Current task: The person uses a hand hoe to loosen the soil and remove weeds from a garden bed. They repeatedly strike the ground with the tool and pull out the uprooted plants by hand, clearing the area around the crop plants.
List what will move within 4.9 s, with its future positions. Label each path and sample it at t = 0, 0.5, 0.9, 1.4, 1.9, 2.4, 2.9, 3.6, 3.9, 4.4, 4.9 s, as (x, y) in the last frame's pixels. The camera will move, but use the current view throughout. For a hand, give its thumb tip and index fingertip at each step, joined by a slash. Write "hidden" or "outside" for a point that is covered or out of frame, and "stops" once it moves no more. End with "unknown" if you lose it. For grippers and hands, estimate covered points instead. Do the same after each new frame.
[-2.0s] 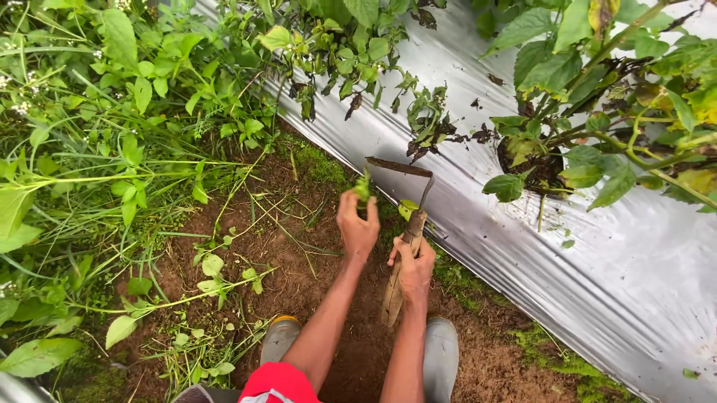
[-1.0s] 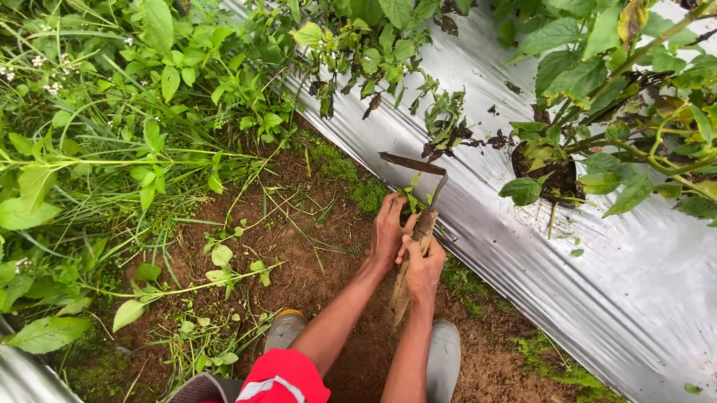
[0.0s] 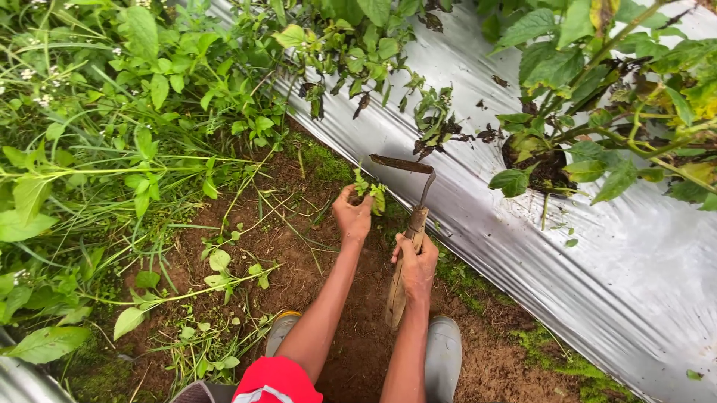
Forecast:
hand hoe with wooden handle: (413, 233) (352, 230) (327, 233) (311, 227) (322, 208) (332, 196) (324, 198) (314, 207) (312, 205) (313, 197) (302, 190)
small leafy weed sprig: (369, 191) (273, 216) stops
left hand: (372, 199)/(366, 187) (284, 217)/(274, 208) (270, 210)/(267, 199) (288, 184)/(289, 182) (294, 153)/(294, 167) (303, 153)/(305, 169) (301, 164)/(298, 178) (271, 246)/(264, 252) (279, 205)/(277, 192) (259, 168)/(268, 132) (256, 170)/(260, 164)
right hand: (399, 235)/(397, 243) (340, 230)/(339, 238) (323, 222)/(319, 233) (302, 219)/(299, 233) (313, 203)/(310, 215) (324, 191)/(321, 201) (316, 192)/(313, 204) (312, 194)/(306, 207) (309, 193)/(305, 207) (309, 187)/(307, 201) (297, 183)/(295, 195)

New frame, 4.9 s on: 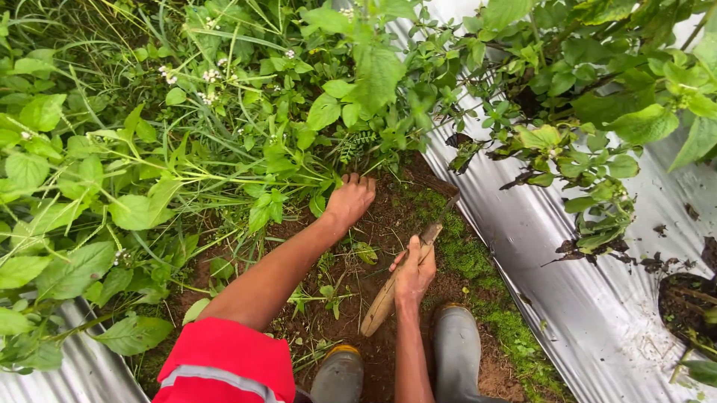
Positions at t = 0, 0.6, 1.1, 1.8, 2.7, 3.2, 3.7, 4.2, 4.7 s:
hand hoe with wooden handle: (419, 246) (394, 234) (414, 242) (392, 247) (407, 251) (385, 251) (387, 264) (412, 278) (433, 274)
left hand: (362, 194)/(366, 187) (359, 204)/(359, 202) (360, 205)/(359, 206) (348, 215)/(350, 214) (348, 215)/(350, 215) (345, 219)/(349, 217) (352, 244)/(358, 229) (369, 231)/(371, 222) (353, 248)/(360, 245)
right hand: (417, 238)/(408, 247) (386, 229)/(382, 238) (407, 234)/(398, 246) (391, 239)/(380, 251) (405, 242)/(393, 249) (382, 245)/(374, 255) (389, 252)/(374, 266) (413, 268)/(400, 280) (431, 261)/(417, 277)

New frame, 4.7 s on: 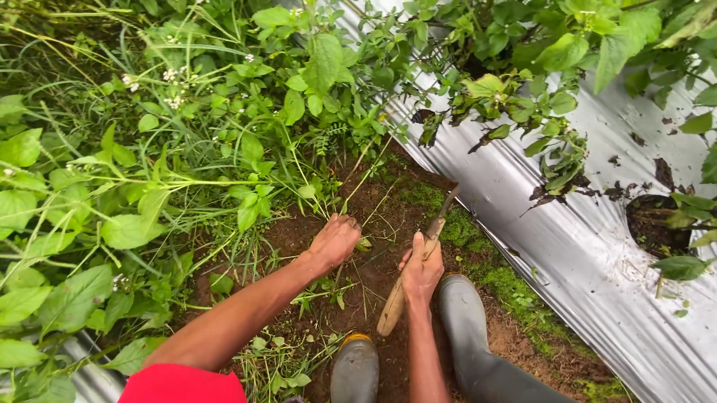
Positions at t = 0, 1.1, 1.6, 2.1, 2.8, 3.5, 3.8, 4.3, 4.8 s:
hand hoe with wooden handle: (425, 244) (414, 239) (393, 257) (361, 282) (374, 270) (369, 233) (377, 229) (372, 228) (385, 226)
left hand: (346, 240)/(353, 237) (330, 267)/(329, 273) (372, 232)/(376, 219) (351, 210)/(371, 190) (348, 258)/(351, 247) (318, 200)/(319, 193) (315, 210)/(320, 207) (328, 215)/(330, 211) (329, 218)/(332, 210)
right hand: (420, 233)/(411, 250) (409, 230)/(402, 245) (395, 245)/(381, 261) (363, 272)/(346, 287) (378, 259)/(365, 273) (366, 224)/(361, 236) (374, 216)/(366, 229) (366, 217)/(363, 232) (382, 212)/(375, 227)

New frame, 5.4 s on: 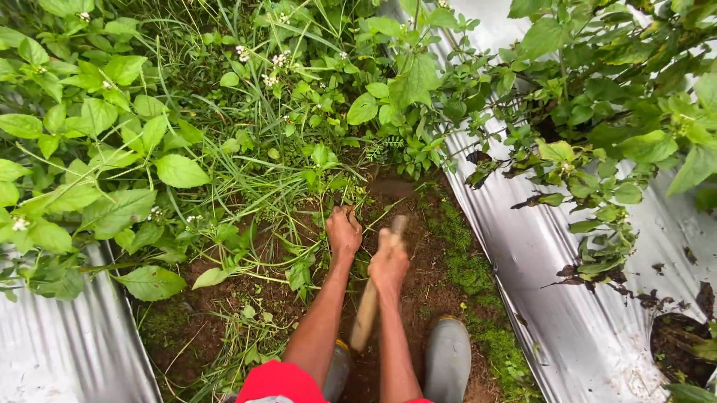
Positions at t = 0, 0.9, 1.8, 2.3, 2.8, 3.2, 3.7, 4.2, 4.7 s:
hand hoe with wooden handle: (391, 240) (400, 238) (393, 243) (395, 240) (401, 245) (390, 247) (389, 246) (395, 247) (405, 249)
right hand: (388, 232)/(381, 243) (396, 231)/(390, 244) (390, 237)/(384, 248) (392, 232)/(384, 245) (400, 236)/(390, 248) (388, 238)/(379, 250) (387, 239)/(378, 252) (393, 239)/(383, 246) (403, 234)/(392, 245)

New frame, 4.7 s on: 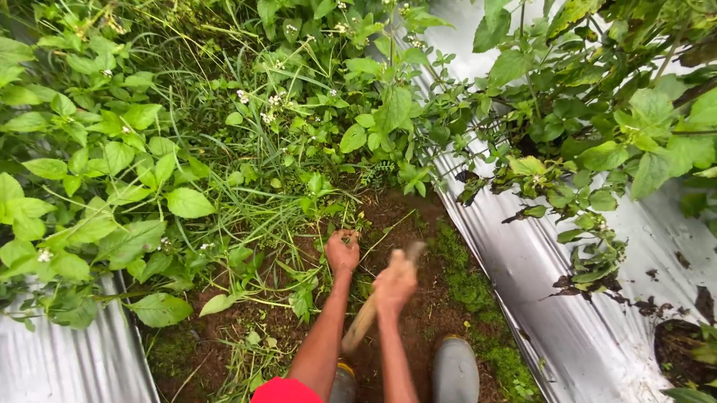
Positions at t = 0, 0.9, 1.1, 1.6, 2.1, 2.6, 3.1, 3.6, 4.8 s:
hand hoe with wooden handle: (402, 266) (410, 260) (383, 266) (383, 269) (379, 267) (378, 271) (387, 270) (381, 270) (394, 267)
right hand: (400, 252)/(389, 263) (409, 247)/(397, 260) (377, 258)/(374, 276) (379, 262)/(374, 274) (376, 261)/(370, 271) (375, 262)/(367, 272) (384, 261)/(378, 273) (377, 261)/(370, 274) (394, 256)/(381, 266)

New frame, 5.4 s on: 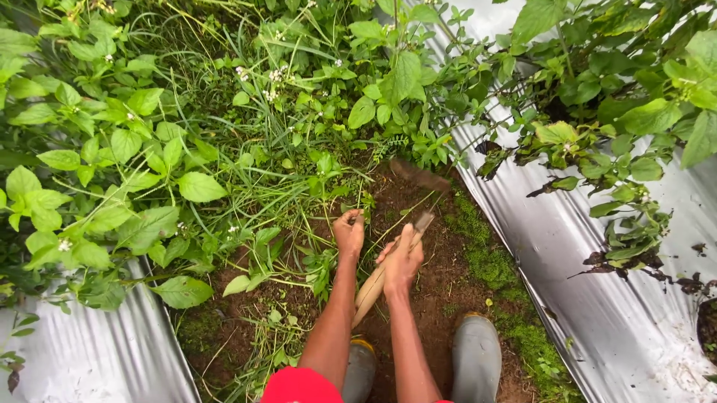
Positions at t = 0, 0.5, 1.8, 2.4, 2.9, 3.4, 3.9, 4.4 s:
hand hoe with wooden handle: (409, 236) (423, 235) (387, 229) (392, 224) (391, 232) (385, 232) (412, 252) (407, 235)
small clump of weeds and grass: (363, 206) (367, 222) (366, 218) (363, 230) (354, 225) (356, 222) (375, 220) (373, 233)
left hand: (362, 215)/(363, 211) (367, 238)/(371, 237) (355, 220)/(360, 215) (360, 235)/(365, 238) (356, 225)/(356, 224) (349, 227)/(347, 222) (373, 226)/(366, 206) (371, 235)/(372, 233)
right hand: (411, 225)/(397, 236) (425, 220)/(413, 234) (384, 220)/(379, 235) (391, 206)/(382, 220) (393, 223)/(388, 241) (383, 219)/(376, 238) (410, 239)/(401, 256) (406, 217)/(398, 237)

